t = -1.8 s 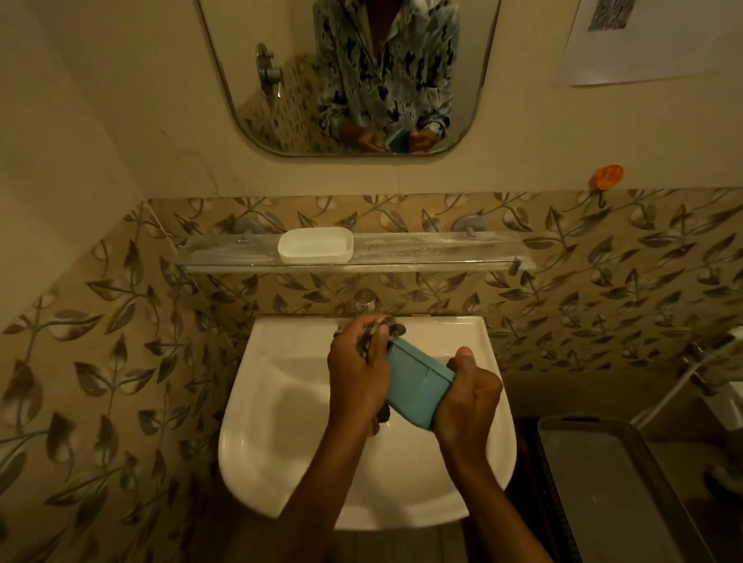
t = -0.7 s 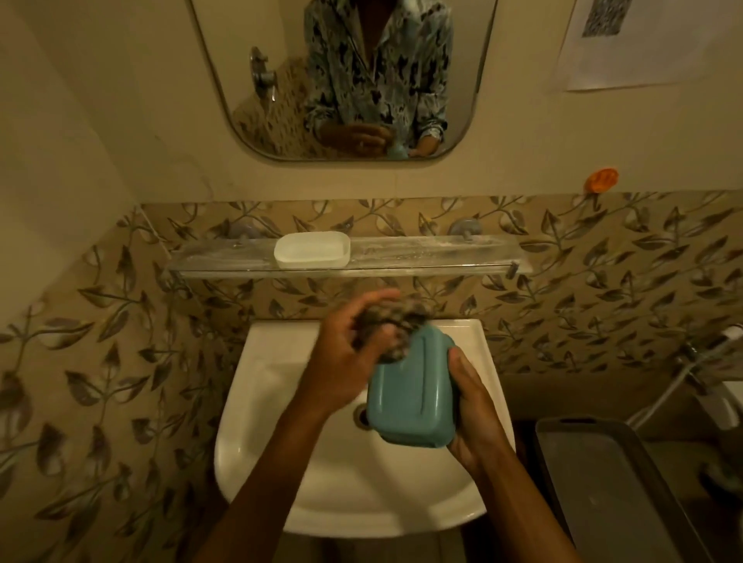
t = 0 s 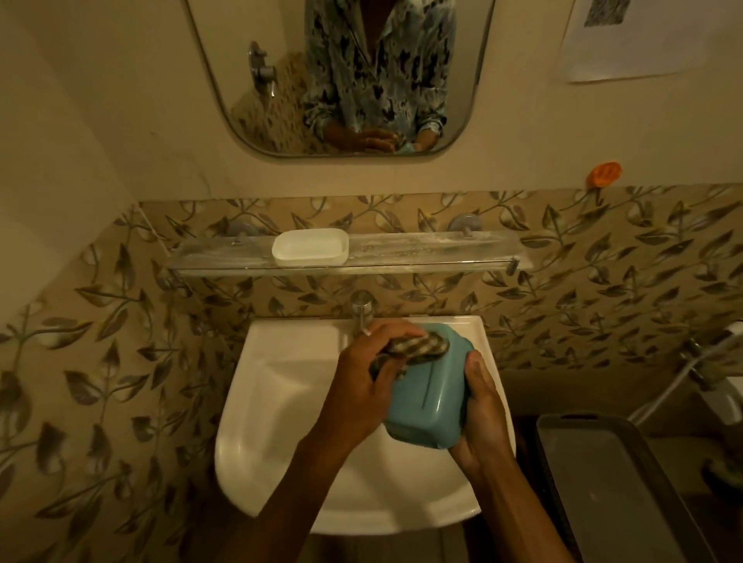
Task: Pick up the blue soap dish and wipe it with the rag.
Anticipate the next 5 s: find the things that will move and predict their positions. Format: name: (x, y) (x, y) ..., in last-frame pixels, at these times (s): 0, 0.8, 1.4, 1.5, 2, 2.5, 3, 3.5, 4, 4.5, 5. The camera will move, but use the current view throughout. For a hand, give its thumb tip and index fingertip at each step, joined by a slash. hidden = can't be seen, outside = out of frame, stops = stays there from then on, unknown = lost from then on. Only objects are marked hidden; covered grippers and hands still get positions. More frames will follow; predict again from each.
blue plastic soap dish: (427, 389) (424, 404) (438, 403) (421, 384) (389, 391) (416, 403) (427, 417) (452, 431) (449, 422) (437, 416) (457, 429)
dark checkered rag: (410, 349) (445, 382) (398, 449) (387, 453) (342, 464) (329, 443) (422, 411) (431, 419) (462, 451) (471, 493) (421, 402)
left hand: (404, 352)/(425, 329) (435, 379)/(460, 359) (424, 400)/(407, 369) (418, 395)/(395, 367) (363, 412)/(346, 377) (332, 387)/(329, 371) (421, 406)/(416, 400) (435, 399)/(416, 385) (435, 452)/(473, 429) (466, 429)/(469, 426) (401, 391)/(420, 382)
right hand: (470, 354)/(433, 345) (459, 366)/(420, 365) (451, 373)/(443, 364) (416, 377)/(408, 373) (375, 450)/(367, 415) (447, 402)/(439, 367) (438, 420)/(453, 380) (471, 433)/(478, 396) (482, 417)/(472, 392) (476, 417)/(466, 387) (468, 431)/(471, 389)

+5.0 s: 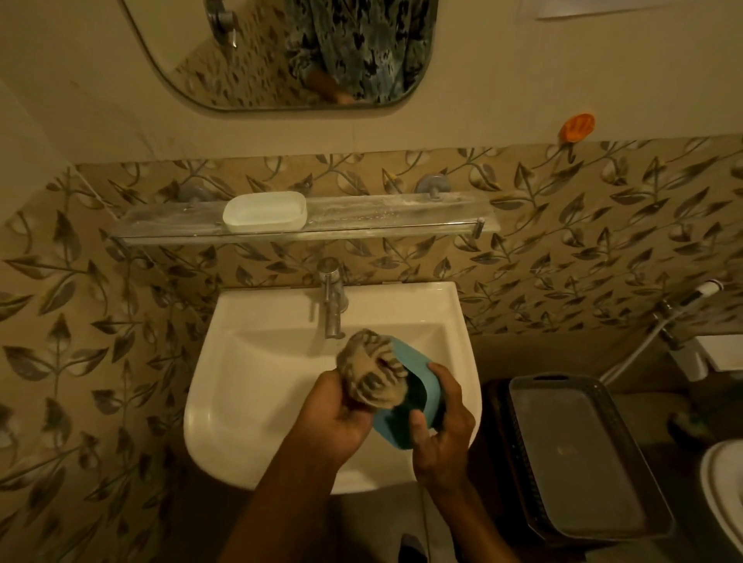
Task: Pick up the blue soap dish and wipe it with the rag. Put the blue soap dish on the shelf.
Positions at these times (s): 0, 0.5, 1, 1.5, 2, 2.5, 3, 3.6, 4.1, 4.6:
blue plastic soap dish: (406, 395) (395, 392) (393, 395) (376, 398) (395, 397) (406, 366) (399, 379) (378, 327) (343, 233) (347, 182)
dark checkered rag: (371, 369) (358, 364) (376, 414) (399, 437) (386, 410) (294, 351) (304, 284) (295, 288) stops
left hand: (355, 359)/(377, 349) (337, 349)/(350, 343) (380, 414)/(387, 362) (400, 399)/(416, 390) (376, 434)/(395, 405) (276, 338)/(293, 342) (290, 284)/(297, 271) (325, 347)/(333, 311) (320, 264)/(294, 220) (323, 199)/(309, 163)
right hand: (415, 397)/(425, 355) (421, 382)/(420, 348) (421, 377)/(413, 346) (419, 391)/(406, 364) (427, 366)/(407, 357) (442, 353)/(432, 344) (438, 359)/(422, 352) (419, 308)/(407, 309) (366, 230)/(373, 212) (365, 175)/(381, 173)

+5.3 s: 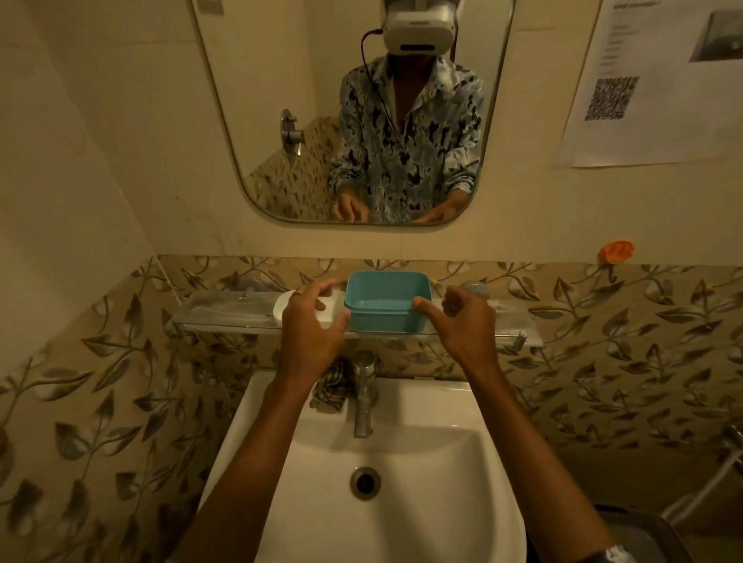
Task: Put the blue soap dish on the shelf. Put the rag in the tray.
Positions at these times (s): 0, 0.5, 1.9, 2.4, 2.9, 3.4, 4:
dark checkered rag: (332, 385) (333, 383) (360, 476) (370, 482) (446, 527) (650, 539) (679, 522)
left hand: (346, 312)/(337, 280) (335, 395)/(312, 386) (347, 473)/(351, 425) (337, 439)/(342, 412) (421, 471)/(418, 454) (634, 494)/(623, 492) (643, 515)/(657, 519)
right hand: (418, 298)/(435, 305) (422, 406)/(431, 377) (365, 441)/(372, 404) (410, 456)/(402, 399) (494, 479)/(498, 483) (719, 524)/(729, 529) (731, 538)/(717, 534)

